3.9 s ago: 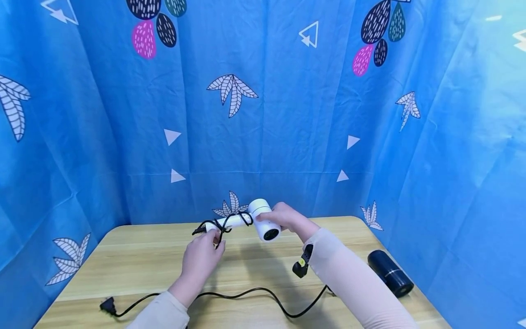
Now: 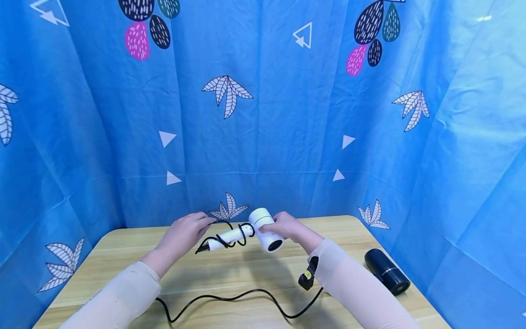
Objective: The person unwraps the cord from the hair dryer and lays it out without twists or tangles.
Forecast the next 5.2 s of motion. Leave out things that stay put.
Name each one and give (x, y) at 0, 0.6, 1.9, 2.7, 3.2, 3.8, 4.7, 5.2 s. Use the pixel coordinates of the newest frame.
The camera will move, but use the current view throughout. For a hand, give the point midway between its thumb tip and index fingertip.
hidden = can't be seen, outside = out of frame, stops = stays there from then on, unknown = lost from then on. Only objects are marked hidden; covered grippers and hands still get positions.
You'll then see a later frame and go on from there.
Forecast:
left hand: (208, 225) (206, 229) (203, 245) (206, 253) (208, 254) (207, 254) (204, 248) (201, 242)

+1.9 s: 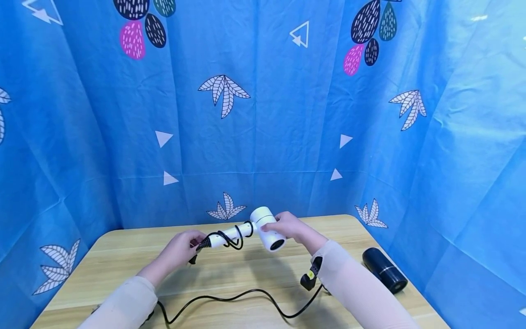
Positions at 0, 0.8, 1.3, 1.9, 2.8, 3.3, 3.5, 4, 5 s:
left hand: (200, 246) (203, 254) (205, 255) (204, 254) (201, 249) (198, 243) (198, 239) (196, 229) (193, 229)

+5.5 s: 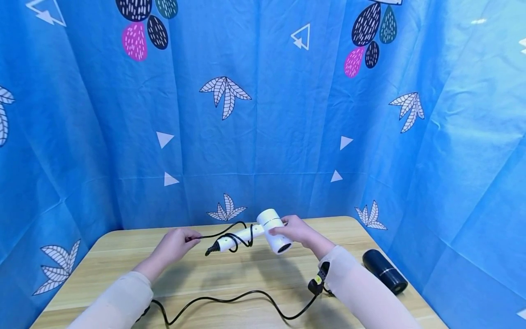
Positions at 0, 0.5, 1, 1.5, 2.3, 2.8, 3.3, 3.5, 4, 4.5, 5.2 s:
left hand: (196, 240) (198, 250) (200, 258) (201, 264) (202, 266) (203, 265) (202, 265) (201, 263) (202, 255) (203, 245) (204, 229)

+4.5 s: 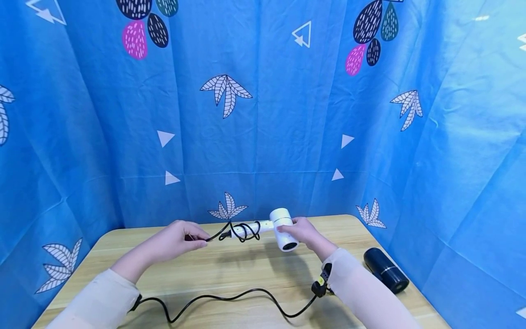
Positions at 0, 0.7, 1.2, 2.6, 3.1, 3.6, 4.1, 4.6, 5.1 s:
white hair dryer's black power cord: (243, 231) (241, 232) (239, 231) (236, 235) (237, 235) (238, 240) (239, 244) (241, 243) (244, 241)
left hand: (205, 244) (205, 227) (203, 217) (195, 220) (196, 229) (195, 240) (196, 246) (197, 250) (198, 252)

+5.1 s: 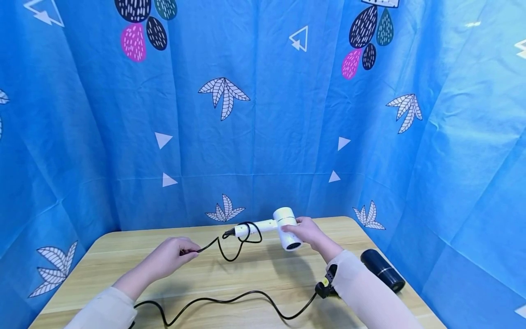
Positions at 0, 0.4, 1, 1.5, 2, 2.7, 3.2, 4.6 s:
white hair dryer: (279, 227) (282, 226) (285, 228) (289, 229) (291, 232) (293, 235) stops
white hair dryer's black power cord: (242, 243) (243, 244) (243, 246) (241, 245) (240, 249) (239, 255) (239, 259) (239, 259)
left hand: (195, 254) (193, 254) (184, 249) (174, 244) (169, 247) (168, 255) (168, 260) (165, 273)
right hand: (284, 228) (287, 228) (288, 230) (292, 230) (295, 234) (296, 237) (297, 240) (298, 241)

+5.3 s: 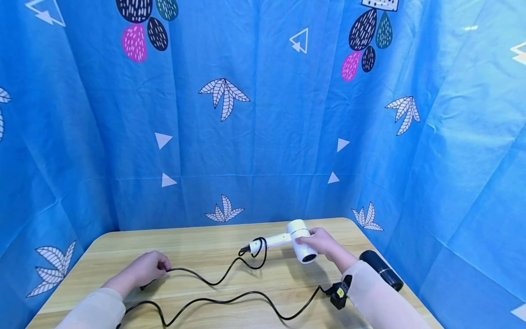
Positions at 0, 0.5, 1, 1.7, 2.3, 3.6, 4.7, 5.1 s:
white hair dryer's black power cord: (238, 260) (236, 259) (237, 259) (237, 258) (237, 258) (240, 256) (264, 255) (233, 261)
left hand: (163, 274) (165, 275) (164, 278) (172, 270) (191, 263) (237, 261) (259, 263) (260, 264)

